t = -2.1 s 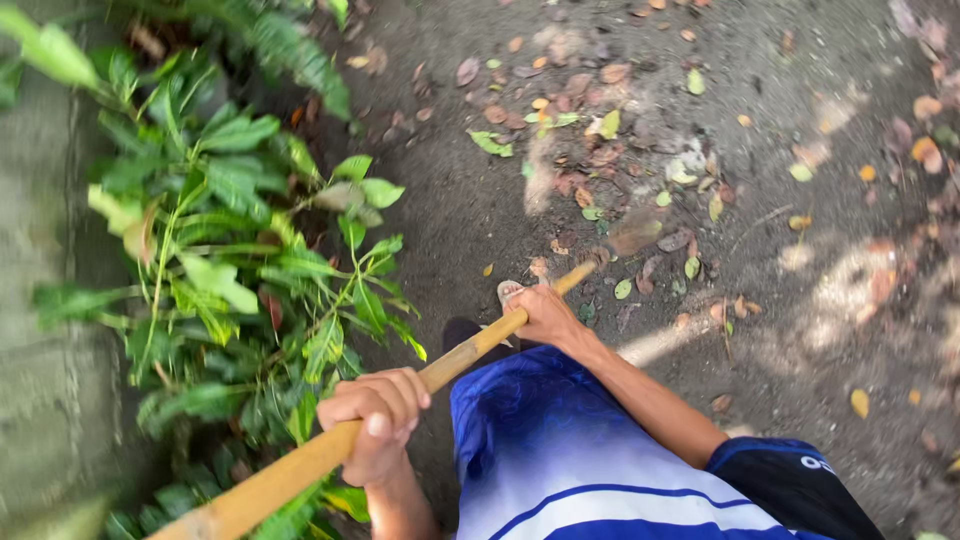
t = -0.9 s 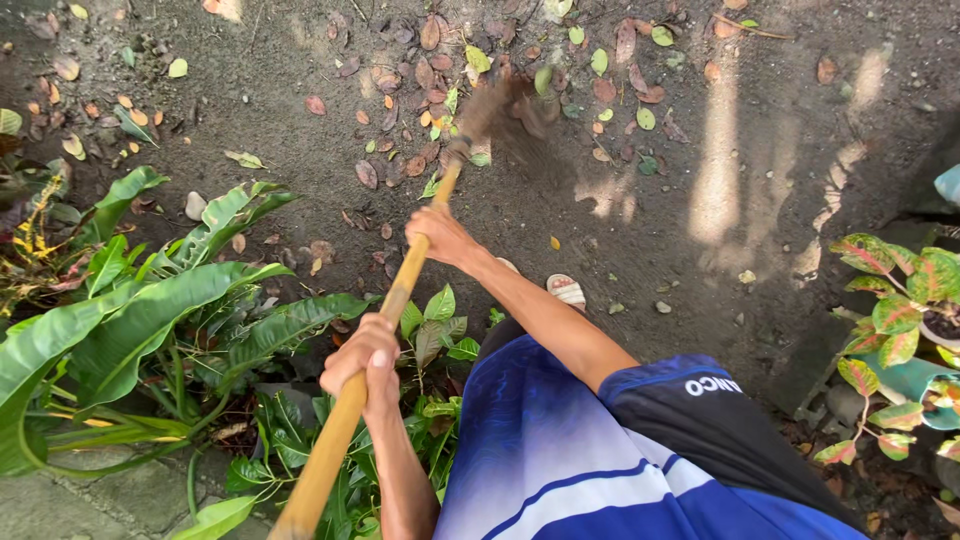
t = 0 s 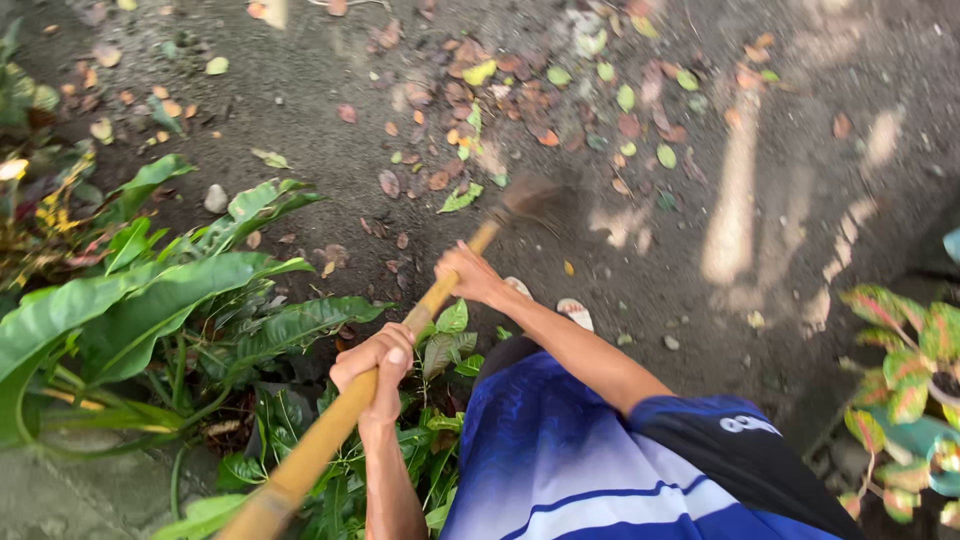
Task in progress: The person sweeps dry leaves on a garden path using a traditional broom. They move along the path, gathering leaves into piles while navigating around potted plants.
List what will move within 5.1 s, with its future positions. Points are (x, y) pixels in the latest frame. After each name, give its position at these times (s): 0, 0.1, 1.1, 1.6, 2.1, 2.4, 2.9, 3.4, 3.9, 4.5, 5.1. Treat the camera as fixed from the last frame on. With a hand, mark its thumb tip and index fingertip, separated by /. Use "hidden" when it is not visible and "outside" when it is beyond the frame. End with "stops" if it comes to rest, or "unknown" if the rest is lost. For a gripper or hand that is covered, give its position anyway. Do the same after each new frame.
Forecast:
stick broom with long bamboo handle: (423, 312) (386, 302) (593, 226) (557, 132) (604, 163) (557, 150) (713, 156) (615, 106) (642, 108) outside outside
left hand: (396, 343)/(394, 368) (386, 356)/(387, 377) (625, 195)/(628, 203) (592, 150)/(587, 189) (642, 102)/(635, 148) (654, 136)/(640, 185) (755, 77)/(735, 114) (699, 104)/(689, 140) outside/(655, 33) outside outside
right hand: (440, 282)/(445, 278) (381, 252)/(397, 251) (598, 218)/(606, 217) (524, 132)/(534, 132) (582, 184)/(582, 178) (508, 163)/(512, 160) (711, 185)/(720, 191) (560, 107)/(569, 103) (637, 158)/(635, 158) (584, 38)/(590, 28) outside/(651, 3)

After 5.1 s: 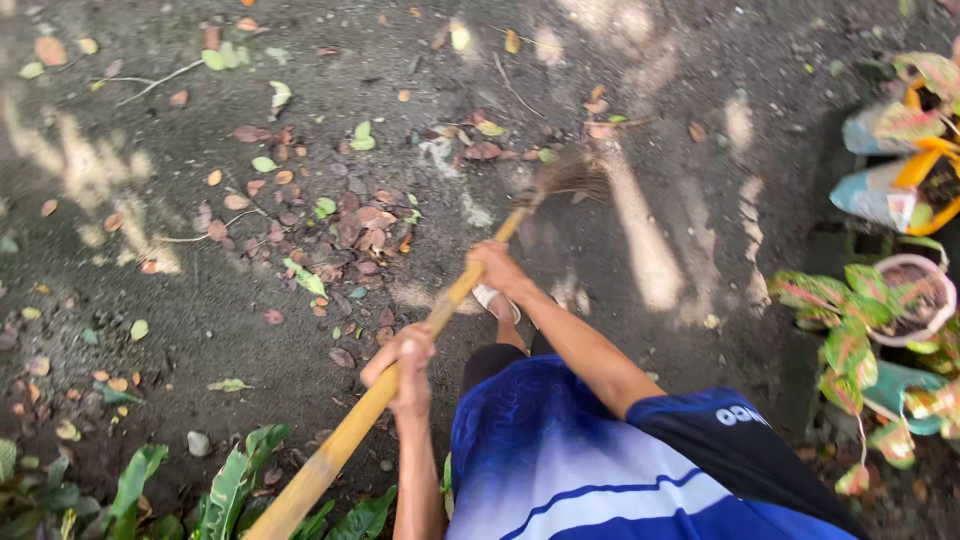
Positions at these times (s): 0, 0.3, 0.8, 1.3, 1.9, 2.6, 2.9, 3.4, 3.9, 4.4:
stick broom with long bamboo handle: (442, 312) (328, 357) (415, 308) (422, 276) (558, 229) (579, 176) (560, 171) (510, 194) (387, 175) (377, 104)
left hand: (411, 343)/(422, 359) (299, 440)/(325, 445) (313, 356)/(331, 388) (435, 361)/(451, 380) (555, 215)/(558, 246) (570, 165)/(575, 204) (587, 161)/(601, 191) (472, 244)/(498, 279) (356, 144)/(388, 173) (252, 92)/(280, 128)
right hand: (461, 262)/(469, 263) (329, 320)/(332, 317) (461, 284)/(458, 282) (399, 261)/(410, 258) (560, 215)/(555, 203) (581, 181)/(579, 175) (535, 175)/(540, 162) (514, 197)/(512, 185) (393, 190)/(391, 184) (433, 126)/(429, 114)

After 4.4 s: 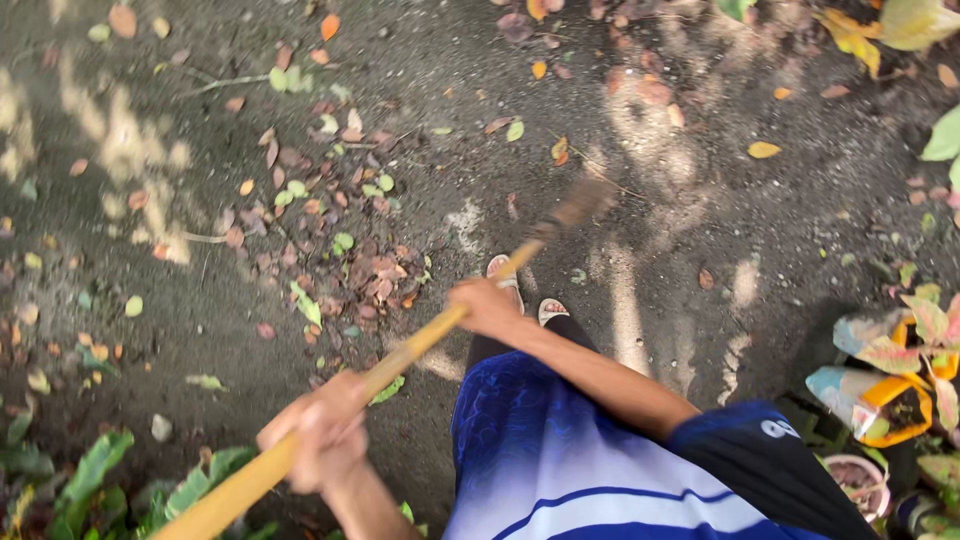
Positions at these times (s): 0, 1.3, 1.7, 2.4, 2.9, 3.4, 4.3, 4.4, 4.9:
stick broom with long bamboo handle: (414, 345) (634, 171) (612, 84) (801, 72) outside outside outside outside outside
large wilted yellow leaf: (850, 37) (850, 37) (850, 37) (850, 37) (850, 37) (850, 37) outside stops
small oval yellow leaf: (763, 150) (763, 150) (763, 150) (763, 150) outside (514, 0) stops
left hand: (313, 424)/(327, 437) (644, 132)/(635, 163) (686, 47)/(686, 76) outside/(849, 14) outside/(809, 12) outside outside outside outside
right hand: (459, 321)/(458, 311) (657, 182)/(665, 181) (567, 101)/(574, 88) (779, 120)/(783, 114) (666, 44)/(676, 32) (913, 19)/(928, 8) outside outside outside

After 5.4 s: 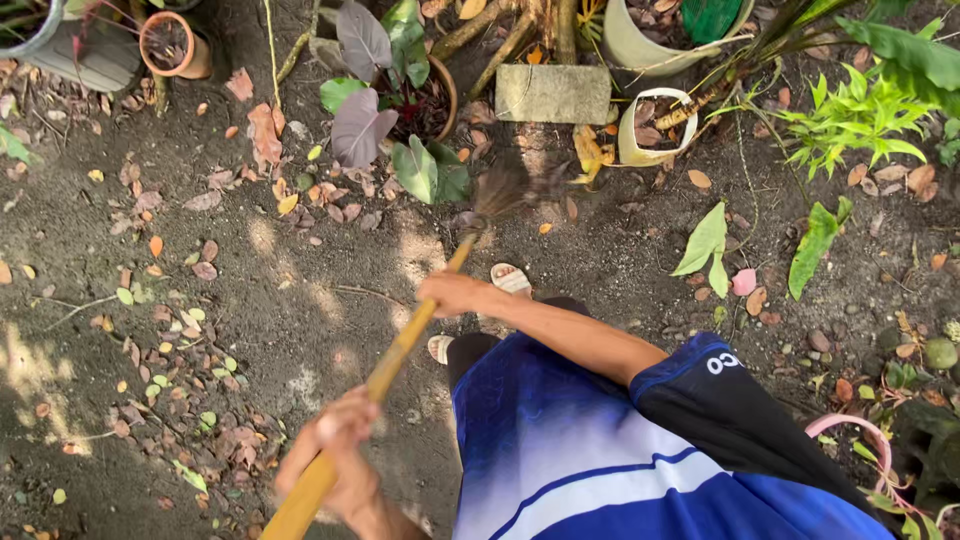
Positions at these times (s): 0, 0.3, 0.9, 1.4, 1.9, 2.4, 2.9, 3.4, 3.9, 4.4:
stick broom with long bamboo handle: (403, 343) (412, 358) (349, 399) (413, 380) (317, 436) (262, 363) (99, 449) (107, 442) (66, 439) (73, 413)
left hand: (332, 418)/(354, 416) (298, 487)/(331, 494) (294, 531)/(317, 539) (326, 422)/(358, 441) outside (129, 417)/(170, 424) outside outside outside outside
right hand: (429, 314)/(431, 307) (447, 322)/(443, 316) (360, 367)/(364, 364) (463, 338)/(463, 334) (329, 407)/(341, 396) (327, 318)/(323, 315) (160, 408)/(176, 396) (173, 401)/(187, 389) (139, 393)/(154, 379) (142, 373)/(158, 359)

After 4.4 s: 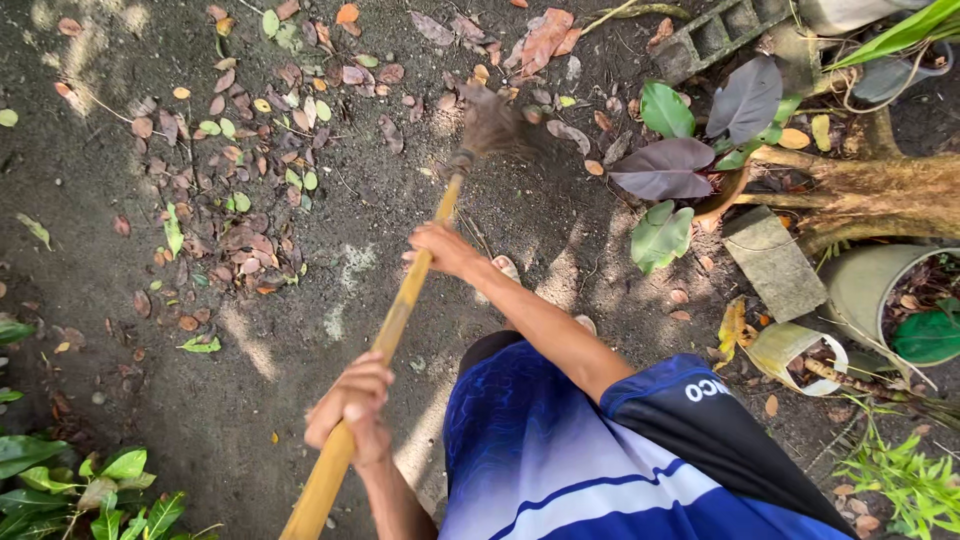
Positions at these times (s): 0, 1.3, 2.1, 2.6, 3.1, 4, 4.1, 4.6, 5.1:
stick broom with long bamboo handle: (402, 306) (480, 107) (472, 44) (443, 32) (370, 76) (203, 30) (242, 31) (162, 32) outside
large orange-brown dry leaf: (546, 40) (546, 40) outside outside hidden hidden hidden hidden hidden
left hand: (352, 409)/(379, 402) (362, 42)/(345, 78) (406, 23)/(389, 83) outside/(487, 2) (152, 14)/(201, 77) outside outside/(60, 27) outside/(60, 41) outside
right hand: (404, 258)/(424, 256) (508, 150)/(510, 141) (465, 76)/(487, 75) (403, 50)/(426, 57) (402, 113)/(427, 115) (272, 48)/(293, 52) (335, 66)/(338, 56) (197, 55)/(218, 59) outside

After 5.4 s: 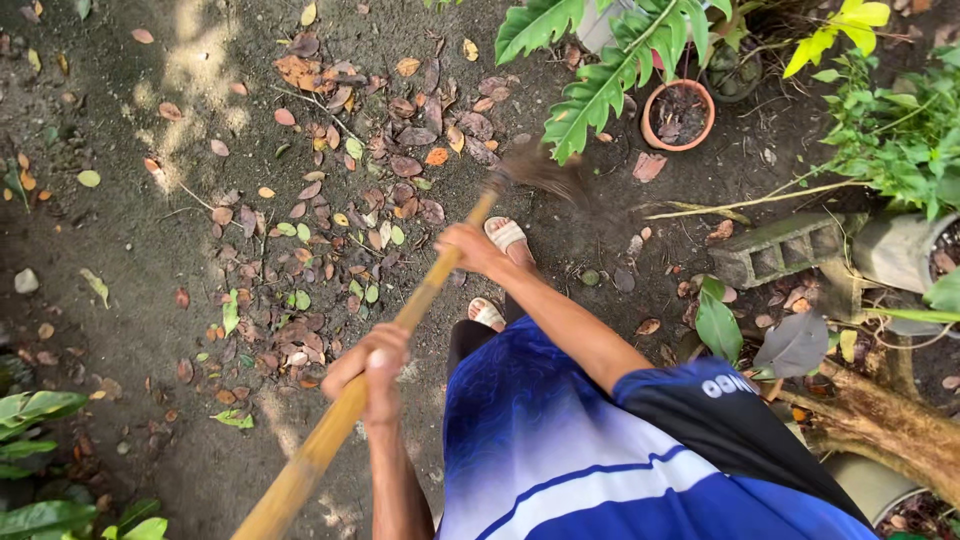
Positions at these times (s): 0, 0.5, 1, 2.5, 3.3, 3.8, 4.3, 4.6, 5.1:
stick broom with long bamboo handle: (420, 300) (403, 257) (532, 306) (626, 471) (588, 459) (525, 467) (384, 418) outside (492, 516)
left hand: (385, 352)/(394, 364) (191, 353)/(212, 370) (529, 312)/(511, 335) outside outside outside outside outside outside
right hand: (435, 254)/(442, 251) (424, 246)/(436, 245) (541, 294)/(550, 294) (612, 395)/(616, 393) (569, 380)/(578, 378) (531, 399)/(530, 391) (373, 345)/(381, 342) (374, 510)/(371, 503) (517, 475)/(513, 462)

